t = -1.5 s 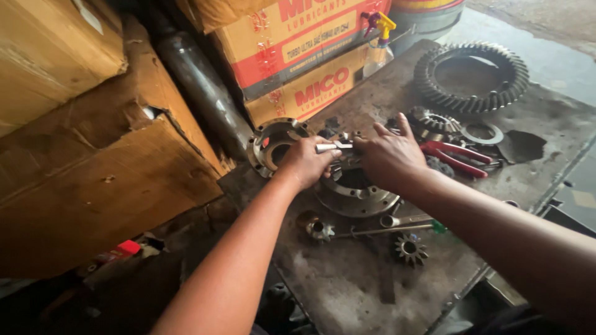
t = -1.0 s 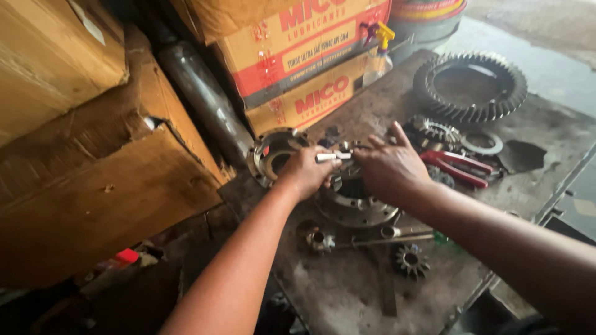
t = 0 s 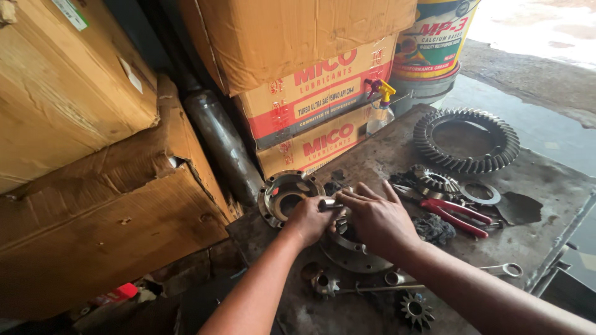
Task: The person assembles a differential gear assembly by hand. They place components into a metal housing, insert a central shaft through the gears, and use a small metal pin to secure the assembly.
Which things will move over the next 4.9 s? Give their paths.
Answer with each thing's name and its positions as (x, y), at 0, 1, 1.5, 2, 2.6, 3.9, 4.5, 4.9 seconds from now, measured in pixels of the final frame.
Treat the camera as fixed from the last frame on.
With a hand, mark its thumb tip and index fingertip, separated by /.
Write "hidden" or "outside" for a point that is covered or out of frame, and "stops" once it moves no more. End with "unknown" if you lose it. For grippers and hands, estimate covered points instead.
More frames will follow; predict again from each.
left hand: (342, 209)/(335, 214) (339, 209)/(339, 208) (338, 210)/(339, 199) (340, 213)/(343, 200) (339, 213)/(341, 199) (337, 216)/(339, 207) (341, 219)/(336, 202) (329, 215)/(338, 194)
right hand: (352, 217)/(338, 194) (361, 220)/(348, 194) (357, 228)/(342, 193) (360, 239)/(341, 197) (357, 235)/(341, 195) (328, 249)/(338, 187) (339, 255)/(342, 189) (331, 261)/(342, 196)

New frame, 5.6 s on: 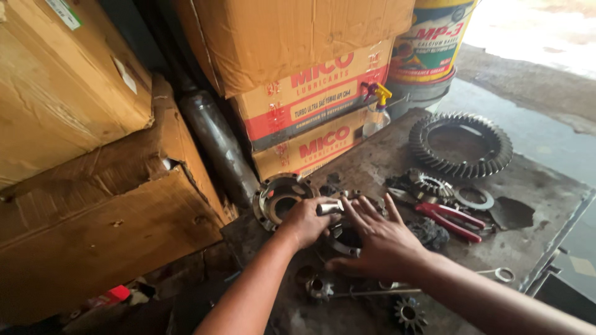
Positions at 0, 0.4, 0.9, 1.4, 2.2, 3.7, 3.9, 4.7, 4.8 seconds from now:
left hand: (340, 217)/(340, 203) (339, 217)/(339, 204) (338, 213)/(339, 200) (333, 187)/(319, 207) (332, 208)/(338, 205) (337, 202)/(338, 199) (338, 202)/(339, 196) stops
right hand: (330, 262)/(346, 192) (329, 256)/(347, 189) (353, 246)/(350, 188) (365, 204)/(351, 189) (350, 240)/(341, 195) (352, 212)/(341, 194) (355, 210)/(345, 193) (349, 233)/(348, 187) (348, 232)/(346, 186)

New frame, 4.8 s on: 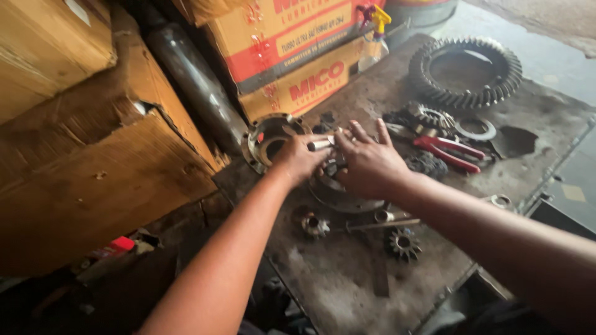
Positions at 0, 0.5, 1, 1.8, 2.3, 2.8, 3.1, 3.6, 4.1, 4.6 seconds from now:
right hand: (341, 177)/(338, 129) (338, 177)/(341, 132) (339, 178)/(345, 133) (338, 176)/(345, 129) (347, 179)/(351, 133) (345, 180)/(346, 129) (346, 179)/(348, 128) (336, 176)/(343, 127) stops

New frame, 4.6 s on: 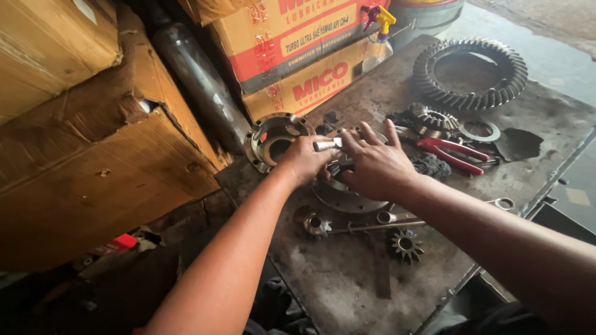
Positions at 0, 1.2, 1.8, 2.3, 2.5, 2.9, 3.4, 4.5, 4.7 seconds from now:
left hand: (341, 153)/(339, 145) (339, 154)/(332, 149) (331, 153)/(327, 135) (333, 153)/(330, 144) (332, 155)/(330, 144) stops
right hand: (343, 180)/(345, 128) (347, 157)/(340, 139) (353, 151)/(343, 138) (350, 175)/(339, 154) (351, 171)/(338, 139) (351, 174)/(335, 138) (344, 175)/(337, 141) (349, 178)/(342, 144) (346, 179)/(333, 141)

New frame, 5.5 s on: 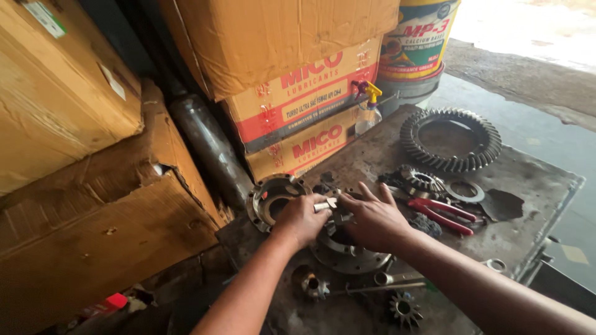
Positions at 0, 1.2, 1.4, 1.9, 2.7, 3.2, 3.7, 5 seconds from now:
right hand: (345, 230)/(338, 195) (344, 233)/(337, 193) (343, 232)/(335, 193) (346, 236)/(330, 193) (350, 244)/(331, 195) (343, 237)/(328, 191) (350, 241)/(335, 193) (358, 210)/(349, 198)

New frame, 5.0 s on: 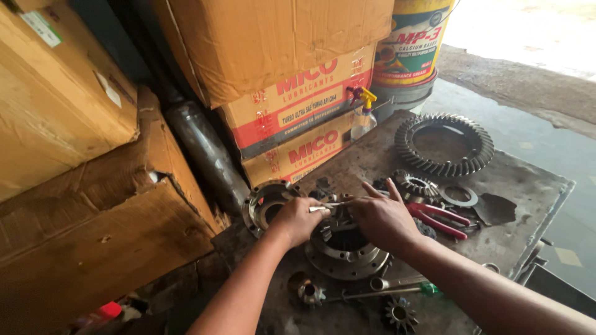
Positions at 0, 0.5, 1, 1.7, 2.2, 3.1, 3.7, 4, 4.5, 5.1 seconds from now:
right hand: (354, 216)/(345, 204) (340, 239)/(330, 204) (345, 247)/(332, 201) (336, 249)/(332, 205) (324, 251)/(331, 201) (323, 250)/(331, 196) (324, 250)/(327, 202) (335, 240)/(330, 207) (334, 244)/(332, 204) (336, 245)/(336, 201)

